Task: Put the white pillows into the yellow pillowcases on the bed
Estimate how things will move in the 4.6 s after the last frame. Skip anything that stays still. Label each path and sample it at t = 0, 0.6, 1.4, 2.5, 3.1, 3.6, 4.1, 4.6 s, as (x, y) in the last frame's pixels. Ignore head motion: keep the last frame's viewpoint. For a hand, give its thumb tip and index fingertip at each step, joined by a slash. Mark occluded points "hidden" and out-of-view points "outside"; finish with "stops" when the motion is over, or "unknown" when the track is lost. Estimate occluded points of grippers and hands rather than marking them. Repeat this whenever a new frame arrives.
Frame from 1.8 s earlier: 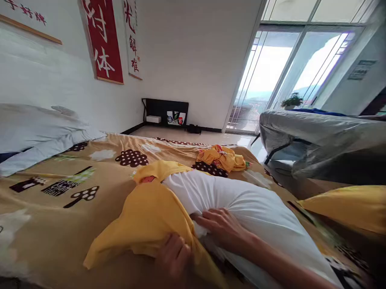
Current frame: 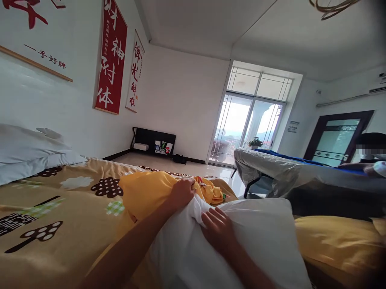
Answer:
white pillow: (226, 245) (228, 241) (234, 236) (227, 237) (225, 234) (228, 244) (225, 252) (225, 252)
yellow pillowcase: (145, 205) (146, 204) (156, 211) (152, 204) (143, 212) (143, 224) (138, 232) (138, 219)
left hand: (195, 187)/(196, 187) (202, 208)/(202, 208) (120, 187)/(117, 182) (139, 174)/(143, 172) (133, 196)/(145, 184) (131, 195)/(141, 192) (137, 194)/(141, 196) (124, 207)/(126, 207)
right hand: (202, 219)/(199, 223) (208, 215)/(207, 206) (194, 183)/(195, 190) (220, 194)/(217, 198) (158, 207)/(158, 210) (174, 226)/(176, 233) (171, 213)/(173, 197) (170, 185)/(169, 185)

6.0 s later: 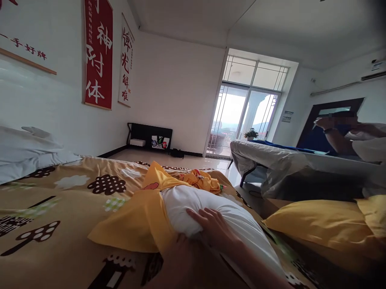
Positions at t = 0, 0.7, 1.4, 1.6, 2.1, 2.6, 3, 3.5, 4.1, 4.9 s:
white pillow: (217, 221) (213, 230) (206, 232) (205, 230) (205, 235) (201, 227) (203, 218) (208, 224) (221, 229) (217, 246)
yellow pillowcase: (144, 213) (144, 213) (144, 213) (141, 214) (133, 214) (135, 206) (143, 192) (127, 192) (134, 201) (140, 206)
right hand: (203, 225)/(188, 210) (190, 244)/(180, 226) (184, 235)/(174, 217) (184, 236)/(173, 222) (171, 261)/(167, 251) (178, 254)/(168, 237) (198, 211)/(197, 203) (182, 193)/(179, 193) (183, 166)/(182, 156) (190, 182)/(197, 189)

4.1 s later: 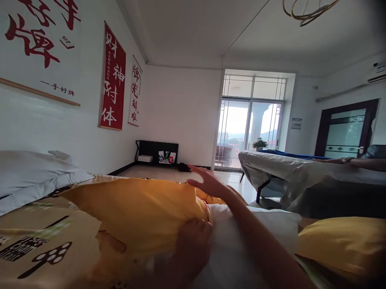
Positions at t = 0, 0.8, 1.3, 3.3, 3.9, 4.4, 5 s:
white pillow: (226, 245) (220, 254) (228, 253) (189, 253) (188, 244) (185, 227) (189, 226)
yellow pillowcase: (142, 218) (148, 223) (150, 221) (127, 227) (113, 238) (111, 239) (116, 237)
left hand: (201, 232)/(209, 233) (110, 192)/(107, 190) (105, 182)/(105, 181) (137, 221)/(139, 209) (154, 249)/(158, 236) (160, 256)/(152, 265) (178, 242)/(175, 251)
right hand: (188, 182)/(187, 172) (195, 197)/(203, 204) (205, 194)/(207, 198) (190, 214)/(187, 210) outside/(199, 265) (196, 236)/(182, 226) (183, 239)/(184, 241)

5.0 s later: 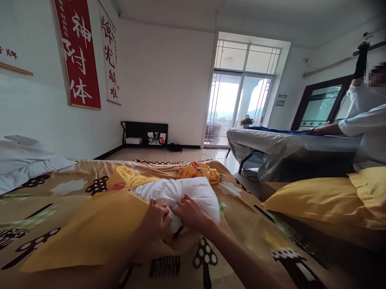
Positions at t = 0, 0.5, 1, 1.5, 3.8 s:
white pillow: (181, 201) (187, 220) (184, 223) (182, 226) (160, 210)
yellow pillowcase: (106, 221) (105, 216) (105, 216) (98, 202) (167, 156)
left hand: (171, 216)/(169, 224) (167, 201)/(168, 195) (166, 216)/(168, 207) (156, 185)/(162, 175) (136, 194)/(133, 195)
right hand: (176, 212)/(176, 214) (180, 254)/(177, 238) (182, 186)/(186, 175) (174, 202)/(177, 191) (175, 212)/(165, 200)

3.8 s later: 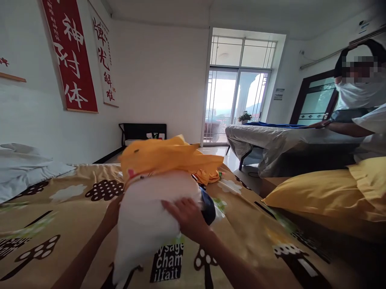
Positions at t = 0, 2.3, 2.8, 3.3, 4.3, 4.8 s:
white pillow: (158, 213) (168, 237) (166, 231) (171, 185) (164, 210) (165, 200)
yellow pillowcase: (163, 157) (156, 175) stops
left hand: (133, 198)/(131, 199) (113, 178)/(113, 174) (126, 226)/(129, 222) (146, 172)/(145, 180) (168, 194)/(166, 195) unknown
right hand: (174, 214)/(163, 202) (214, 178)/(209, 166) (206, 227)/(197, 206) (193, 172)/(190, 177) (167, 205)/(174, 207) (150, 223)/(159, 195)

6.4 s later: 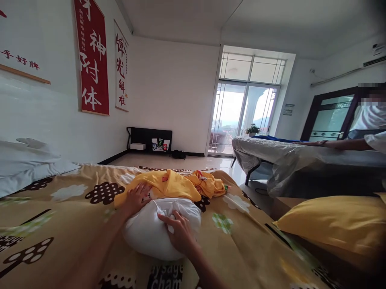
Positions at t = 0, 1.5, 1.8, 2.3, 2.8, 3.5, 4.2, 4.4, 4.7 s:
white pillow: (163, 226) (165, 256) (167, 269) (168, 279) (176, 256) (172, 242) (178, 237) (183, 233) (180, 237)
yellow pillowcase: (160, 185) (160, 201) (160, 201) (159, 204) (158, 199) (158, 196) (156, 194) (158, 193) (161, 192)
left hand: (150, 197)/(151, 186) (144, 228)/(152, 221) (144, 218)/(152, 205) (146, 237)/(153, 225) (147, 218)/(151, 214) (156, 211)/(155, 209) (148, 224)/(146, 217) unknown
right hand: (168, 227)/(159, 214) (174, 235)/(161, 225) (178, 253)/(161, 242) (182, 276)/(164, 256) (194, 241)/(177, 225) (171, 217)/(169, 220) (185, 217)/(179, 206) (176, 234)/(178, 206) (173, 232)/(171, 214)

